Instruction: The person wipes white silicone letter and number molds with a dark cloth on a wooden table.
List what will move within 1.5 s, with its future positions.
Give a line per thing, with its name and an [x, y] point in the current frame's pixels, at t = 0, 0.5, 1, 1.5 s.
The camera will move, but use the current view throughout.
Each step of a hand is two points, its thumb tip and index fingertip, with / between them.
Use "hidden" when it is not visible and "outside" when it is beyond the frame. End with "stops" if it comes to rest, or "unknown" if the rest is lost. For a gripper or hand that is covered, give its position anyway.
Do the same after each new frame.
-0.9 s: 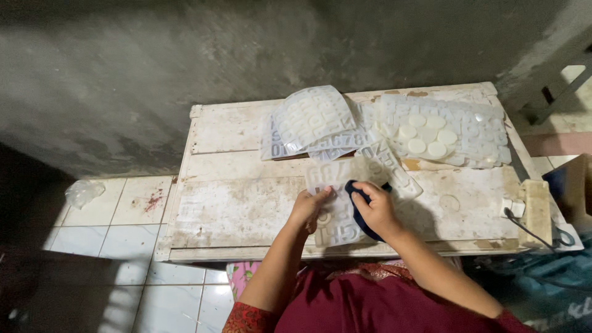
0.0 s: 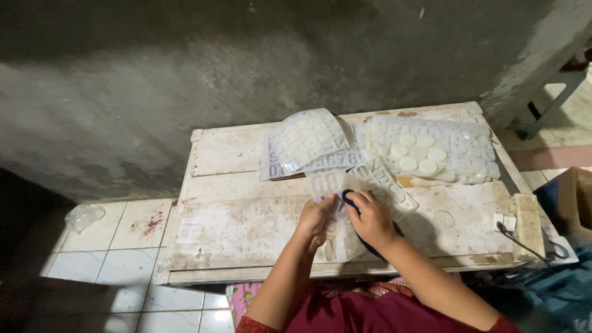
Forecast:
translucent white silicone number mold: [337, 215] [338, 214] [337, 215] [359, 200]
dark navy cloth: [366, 233] [375, 242] [368, 249] [384, 221]
left hand: [333, 190]/[337, 196] [336, 191]/[342, 198] [331, 190]/[336, 194] [364, 175]/[362, 178]
right hand: [349, 204]/[346, 194] [346, 206]/[345, 196] [347, 220]/[344, 214] [389, 193]/[390, 189]

